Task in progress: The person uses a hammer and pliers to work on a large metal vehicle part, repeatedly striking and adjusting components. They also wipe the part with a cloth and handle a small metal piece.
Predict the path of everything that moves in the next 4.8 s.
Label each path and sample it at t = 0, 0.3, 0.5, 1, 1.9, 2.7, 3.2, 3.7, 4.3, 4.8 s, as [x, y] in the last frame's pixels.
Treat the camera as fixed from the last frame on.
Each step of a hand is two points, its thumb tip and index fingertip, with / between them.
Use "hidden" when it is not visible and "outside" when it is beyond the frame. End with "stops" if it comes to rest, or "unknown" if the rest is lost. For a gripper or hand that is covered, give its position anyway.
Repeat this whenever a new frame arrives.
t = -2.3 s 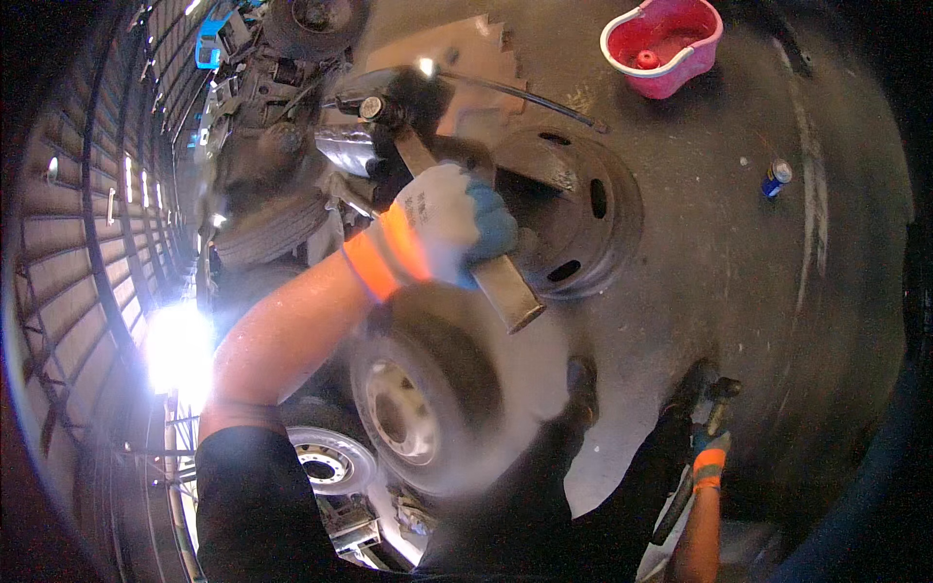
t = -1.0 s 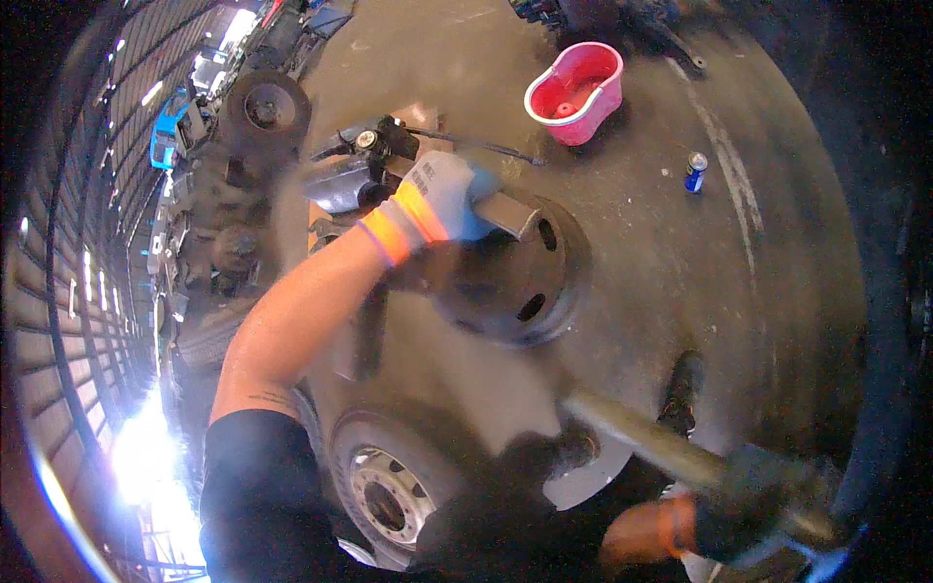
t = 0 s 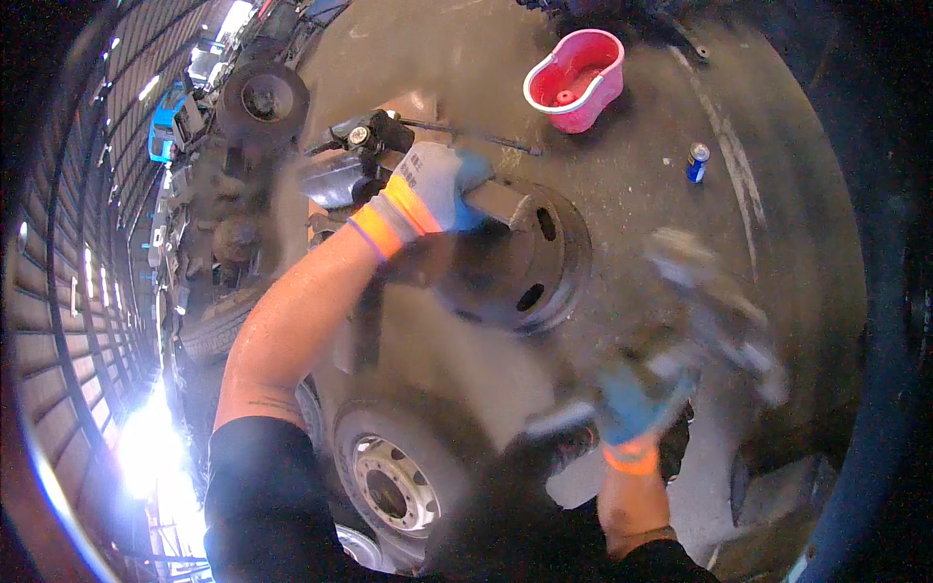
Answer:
long-handled hammer: [674, 364] [729, 465] [642, 371] [656, 351] [657, 221] [631, 194] hidden hidden hidden hidden
flat steel bar tool: [458, 187] [466, 187] [454, 197] [598, 399] hidden [598, 240] hidden hidden hidden hidden
grooved cylindrical metal part: [362, 137] [362, 137] [362, 137] [362, 137] [362, 137] [362, 137] [347, 150] [357, 155] [369, 161] [360, 155]
vise handle rod: [484, 138] [484, 138] [484, 138] [484, 138] [484, 138] [484, 138] [460, 132] [430, 153] [382, 139] [436, 144]
left hand: [488, 210]/[479, 183] [484, 213]/[481, 184] [466, 219]/[460, 197] [617, 411]/[620, 403] [629, 304]/[628, 304] [587, 217]/[574, 204] [327, 134]/[310, 152] [331, 142]/[323, 151] [331, 152]/[326, 166] [328, 167]/[324, 175]
right hand: [625, 354]/[634, 329] [667, 377]/[695, 355] [585, 356]/[597, 334] [666, 330]/[666, 329] [667, 233]/[666, 217] [620, 174]/[616, 159] [497, 167]/[503, 169] [458, 176]/[467, 176] [359, 152]/[365, 150] [463, 163]/[470, 159]

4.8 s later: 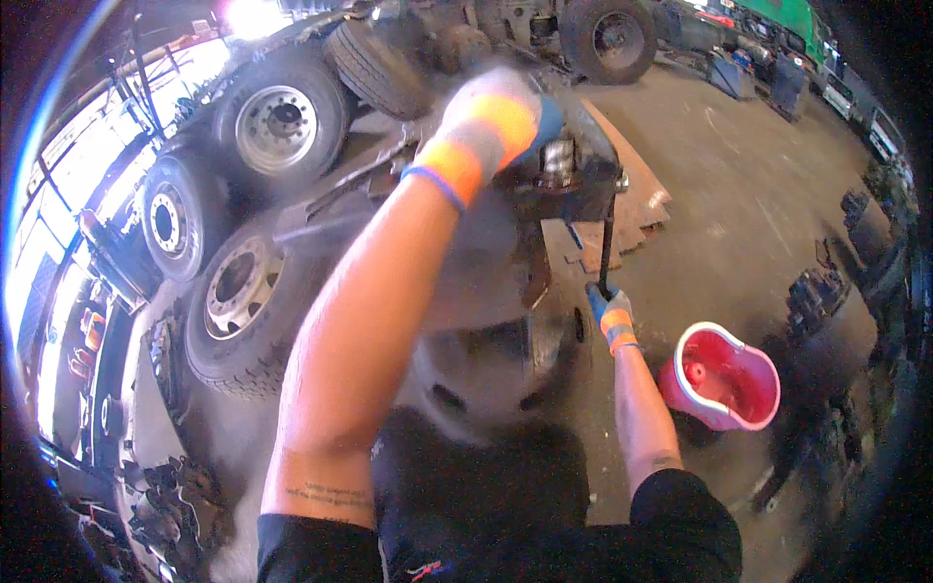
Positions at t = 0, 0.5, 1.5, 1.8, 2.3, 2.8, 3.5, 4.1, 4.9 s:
grooved cylindrical metal part: [555, 157] [576, 141] [588, 138] [593, 137] [570, 144] [572, 142] [559, 147] [574, 328] [512, 405]
vise handle rod: [606, 245] [581, 278] [581, 278] [581, 278] [598, 186] [605, 116] hidden hidden [603, 238]
left hand: [521, 118]/[511, 117] [523, 121]/[531, 116] [543, 98]/[544, 95] [557, 103]/[554, 97] [531, 112]/[526, 107] [539, 108]/[533, 102] [509, 100]/[512, 98] [545, 291]/[550, 266] [478, 401]/[490, 376]
right hand: [591, 284]/[598, 289] [601, 240]/[597, 226] [585, 145]/[546, 131] [627, 195]/[610, 186] [583, 164]/[594, 143] [608, 117]/[599, 109] [603, 212]/[582, 193] [539, 319]/[546, 329] [546, 398]/[533, 407]

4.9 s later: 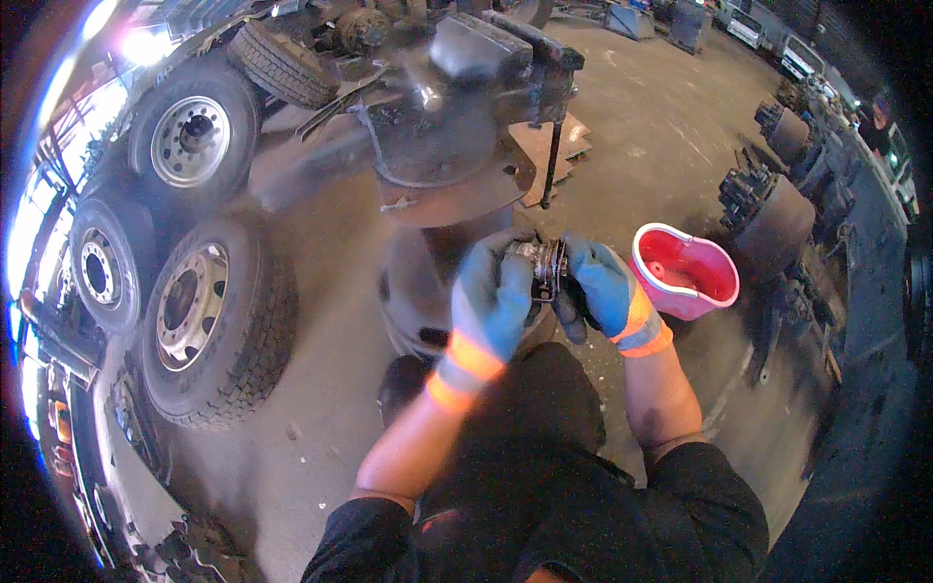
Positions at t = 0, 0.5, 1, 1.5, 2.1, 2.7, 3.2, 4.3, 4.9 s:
grooved cylindrical metal part: [541, 270] [516, 274] [483, 313] [505, 316] [487, 309] [394, 325] [352, 335] [360, 335] [402, 359]
locking pliers: [335, 106] [335, 106] [335, 106] [335, 106] [335, 106] [370, 94] [405, 84] [419, 338] [427, 308]
left hand: [520, 259]/[522, 235] [486, 265]/[493, 256] [463, 288]/[483, 294] [475, 285]/[508, 286] [461, 296]/[496, 288] [426, 344]/[409, 312] [387, 339]/[356, 312] [384, 328]/[352, 306] [416, 367]/[419, 355]
right hand: [573, 247]/[554, 275] [540, 271]/[540, 255] [522, 292]/[512, 281] [613, 278]/[607, 271] [559, 259]/[554, 246] [345, 91]/[373, 90] [366, 75]/[365, 83] [447, 387]/[449, 343] [453, 348]/[448, 316]

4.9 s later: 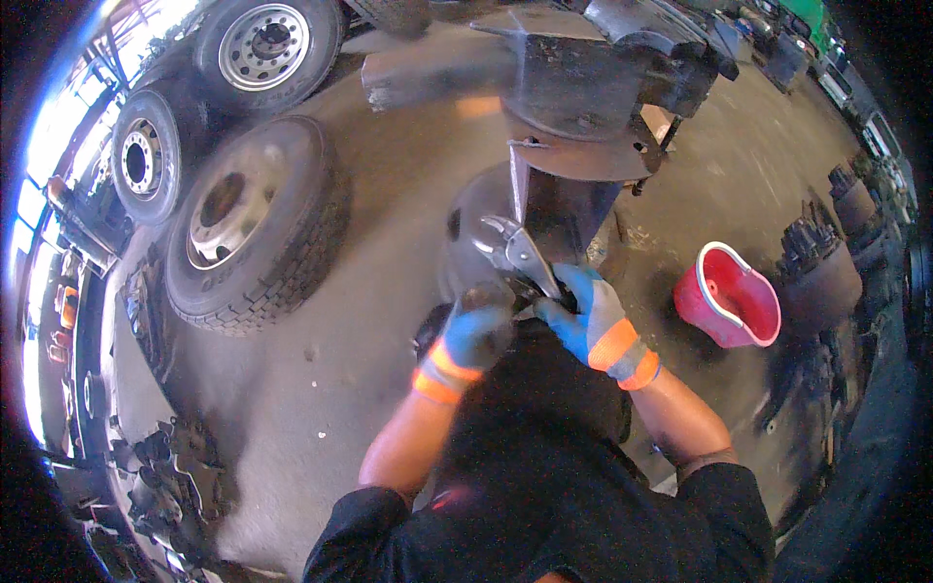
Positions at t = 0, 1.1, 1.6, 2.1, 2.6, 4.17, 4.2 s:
grooved cylindrical metal part: [485, 306] [456, 293] [470, 288] [463, 290] [447, 287] stops
locking pliers: [525, 259] [524, 291] [541, 293] [518, 286] [508, 297] [509, 281] [507, 280]
left hand: [500, 318]/[506, 306] [499, 295]/[498, 293] [498, 287]/[501, 277] [498, 294]/[500, 290] [473, 287]/[477, 276] stops
right hand: [545, 308]/[547, 273] [583, 309]/[588, 302] [574, 326]/[587, 284] [588, 312]/[590, 312] [559, 328]/[566, 314] [576, 329]/[581, 328] [576, 330]/[580, 331]

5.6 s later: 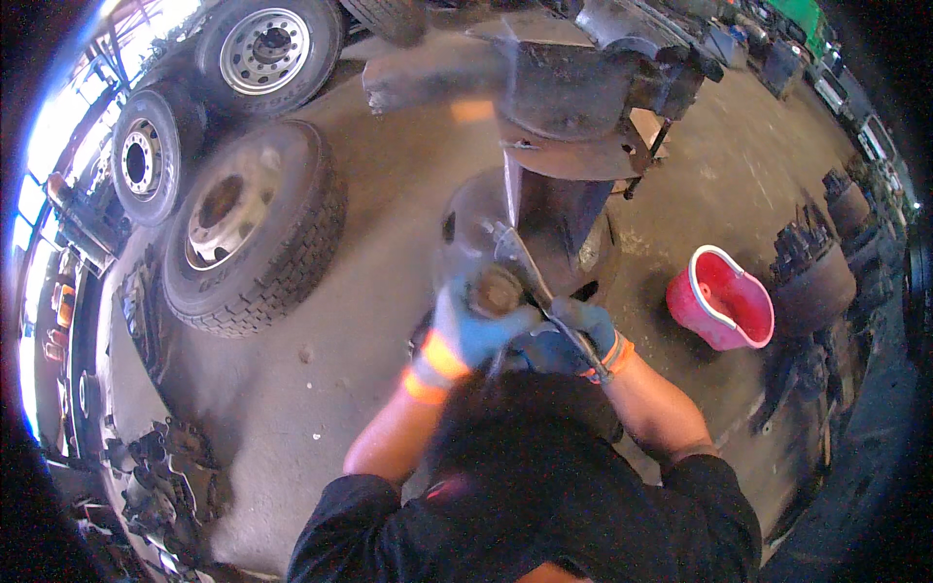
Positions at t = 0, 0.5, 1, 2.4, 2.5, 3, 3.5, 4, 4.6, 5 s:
grooved cylindrical metal part: [494, 291] [402, 271] [431, 292] [455, 299] [461, 291] [468, 305] [486, 312] [475, 325] [443, 259] [447, 300]
locking pliers: [536, 294] [520, 310] [491, 333] [505, 342] [507, 343] [508, 350] [518, 362] [509, 368] [526, 281] [624, 279]
left hand: [525, 315]/[515, 288] [442, 281]/[416, 259] [466, 306]/[444, 281] [480, 327]/[482, 289] [487, 319]/[483, 285] [497, 336]/[492, 293] [502, 360]/[504, 315] [481, 375]/[504, 335] [472, 292]/[470, 264] [481, 308]/[474, 303]
right hand: [555, 313]/[493, 303] [550, 363]/[489, 324] [537, 393]/[472, 359] [544, 410]/[482, 400] [552, 411]/[480, 401] [526, 419]/[487, 407] [544, 433]/[509, 417] [550, 438]/[501, 430] [521, 370]/[506, 346] [616, 302]/[616, 292]

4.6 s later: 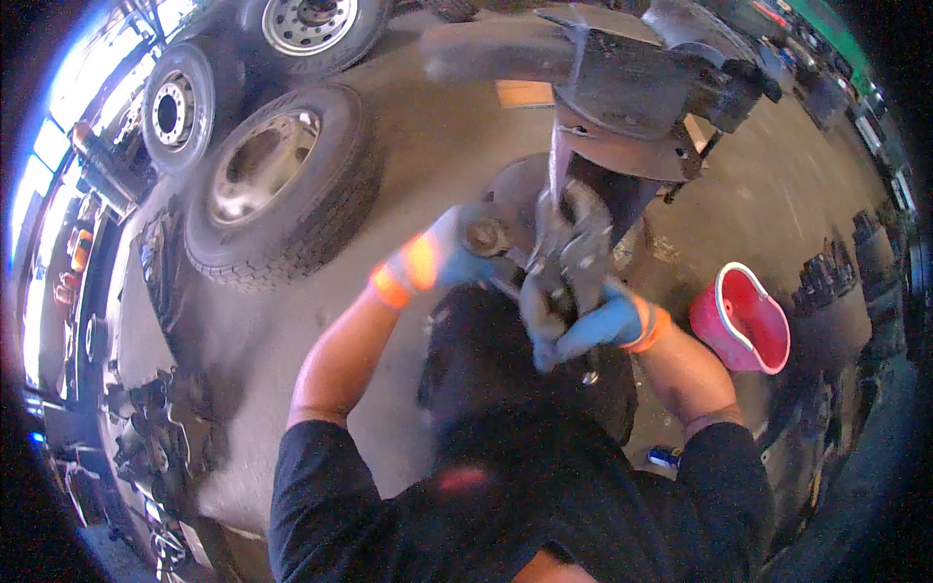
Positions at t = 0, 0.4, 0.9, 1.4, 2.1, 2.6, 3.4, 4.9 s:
grooved cylindrical metal part: [485, 236] [483, 279] [566, 275] [604, 283] [715, 219] [761, 51] [754, 55] [748, 48]
vise handle rod: [704, 152] [704, 152] [704, 152] [704, 152] [704, 152] [704, 152] [706, 137] [706, 73]
locking pliers: [573, 270] [659, 283] [633, 399] [623, 410] hidden hidden hidden hidden
left hand: [512, 274]/[512, 245] [516, 292]/[509, 286] [596, 291]/[597, 279] [629, 308]/[621, 300] [738, 266]/[736, 222] [755, 5]/[749, 6] [756, 81]/[755, 49] [750, 76]/[752, 51]
right hand: [556, 361]/[543, 334] [648, 305]/[648, 295] [628, 419]/[632, 416] [615, 420]/[616, 420] [738, 249]/[726, 208] [765, 80]/[775, 73] [691, 93]/[680, 87] [698, 30]/[692, 28]

